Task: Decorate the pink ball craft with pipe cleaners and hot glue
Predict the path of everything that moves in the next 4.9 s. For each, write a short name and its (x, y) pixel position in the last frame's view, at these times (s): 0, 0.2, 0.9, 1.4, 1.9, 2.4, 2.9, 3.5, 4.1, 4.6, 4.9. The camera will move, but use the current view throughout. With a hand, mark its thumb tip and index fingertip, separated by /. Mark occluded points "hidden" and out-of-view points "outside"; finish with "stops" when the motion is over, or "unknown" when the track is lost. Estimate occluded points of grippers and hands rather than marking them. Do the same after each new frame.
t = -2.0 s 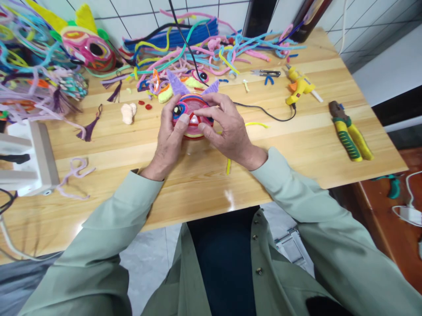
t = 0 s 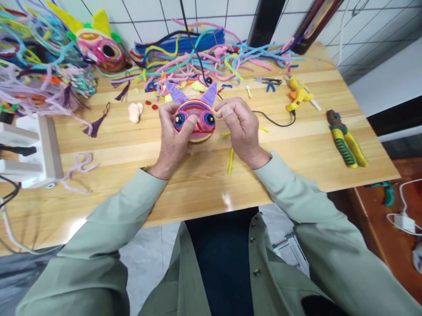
pink ball craft with purple ears: (195, 120) (195, 120) (194, 121) (195, 111) (193, 103) (193, 103) (193, 103) (193, 103) (193, 103) (196, 104) (198, 108)
left hand: (193, 121)/(180, 108) (185, 118)/(179, 108) (200, 129)/(180, 107) (192, 124)/(170, 101) (212, 150)/(214, 140) (211, 145)/(215, 139) (207, 142)/(210, 142) (173, 118)/(177, 131) (179, 113)/(171, 105) (202, 116)/(184, 93) (210, 131)/(186, 101)
right hand: (222, 109)/(214, 118) (223, 108)/(217, 113) (226, 105)/(228, 110) (229, 86)/(233, 108) (215, 132)/(218, 139) (199, 136)/(205, 141) (197, 137)/(208, 143) (198, 135)/(217, 137) (220, 106)/(228, 97) (204, 121)/(213, 98) (205, 123)/(215, 98)

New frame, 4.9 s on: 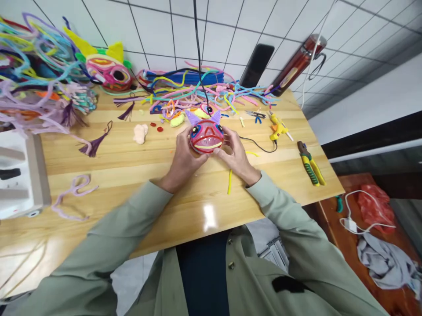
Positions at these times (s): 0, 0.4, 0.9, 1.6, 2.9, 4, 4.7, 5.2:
pink ball craft with purple ears: (206, 137) (207, 139) (204, 140) (204, 142) (206, 144) (211, 128) (208, 124) (206, 135)
left hand: (212, 154)/(193, 127) (211, 155)/(194, 127) (210, 151)/(188, 129) (206, 144)/(186, 131) (210, 149)/(191, 133) (225, 162)/(212, 161) (192, 134)/(181, 124) (200, 131)/(191, 121)
right hand: (211, 150)/(217, 127) (209, 154)/(215, 129) (206, 152)/(213, 131) (206, 154)/(212, 135) (226, 151)/(221, 149) (217, 156)/(216, 157) (214, 130)/(223, 116) (212, 148)/(216, 129)

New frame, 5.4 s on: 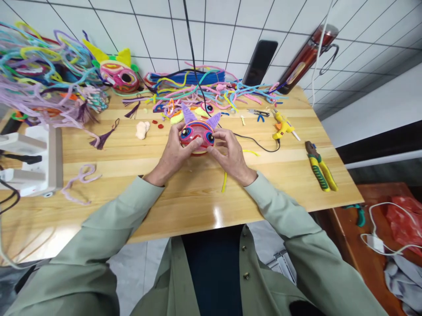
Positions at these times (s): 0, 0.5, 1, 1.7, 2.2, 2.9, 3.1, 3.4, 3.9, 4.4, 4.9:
left hand: (200, 140)/(187, 123) (200, 148)/(184, 128) (203, 149)/(186, 128) (208, 154)/(189, 131) (210, 156)/(191, 132) (203, 152)/(189, 132) (202, 154)/(187, 132) (195, 151)/(188, 131) (200, 155)/(188, 131) (199, 150)/(185, 132) (200, 151)/(184, 132)
right hand: (205, 149)/(210, 136) (203, 152)/(208, 141) (204, 150)/(210, 139) (203, 146)/(215, 128) (204, 145)/(215, 129) (203, 145)/(213, 127) (202, 147)/(213, 126) (201, 147)/(213, 126) (200, 146)/(213, 126) (194, 155)/(211, 122) (193, 154)/(209, 123)

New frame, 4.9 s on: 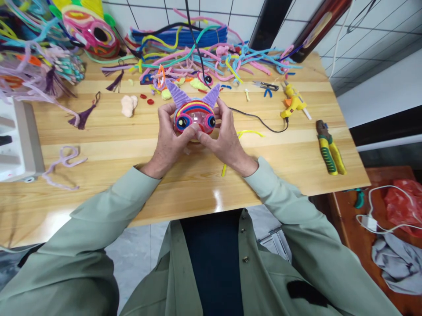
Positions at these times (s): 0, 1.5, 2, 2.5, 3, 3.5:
right hand: (189, 135)/(208, 96) (198, 130)/(212, 102) (196, 131)/(208, 104) (197, 132)/(208, 106) (199, 134)/(207, 109) (198, 134)/(210, 106)

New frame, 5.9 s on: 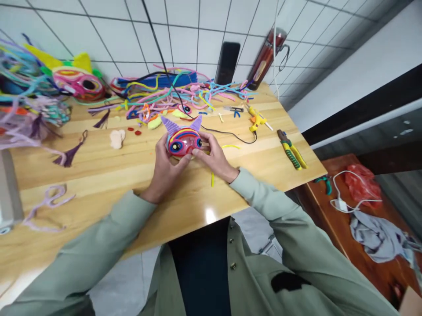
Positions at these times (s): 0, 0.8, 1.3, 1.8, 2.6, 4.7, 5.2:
pink ball craft with purple ears: (184, 143) (180, 142) (180, 145) (180, 145) (182, 143) (180, 133) (180, 141)
right hand: (189, 149)/(194, 131) (201, 140)/(197, 130) (215, 124)/(210, 127) (210, 126)/(209, 129) (203, 128)/(202, 130) (195, 141)/(190, 121) (197, 134)/(187, 128)

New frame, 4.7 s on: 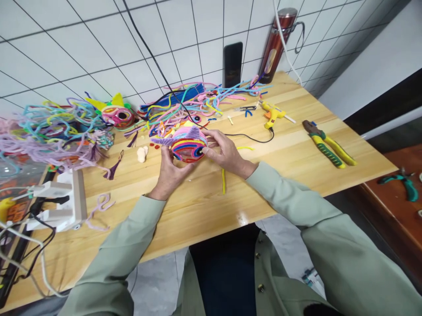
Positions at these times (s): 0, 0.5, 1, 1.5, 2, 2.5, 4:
pink ball craft with purple ears: (189, 145) (191, 152) stops
left hand: (199, 162)/(178, 143) (201, 164)/(183, 145) (198, 163)/(181, 143) (187, 155)/(182, 140) (195, 158)/(184, 140) (194, 157)/(186, 142) (169, 144)/(171, 151)
right hand: (200, 151)/(197, 133) (204, 144)/(197, 139) (202, 145)/(196, 137) (203, 144)/(200, 138) (203, 145)/(200, 138) (204, 144)/(203, 140) (210, 134)/(227, 149)

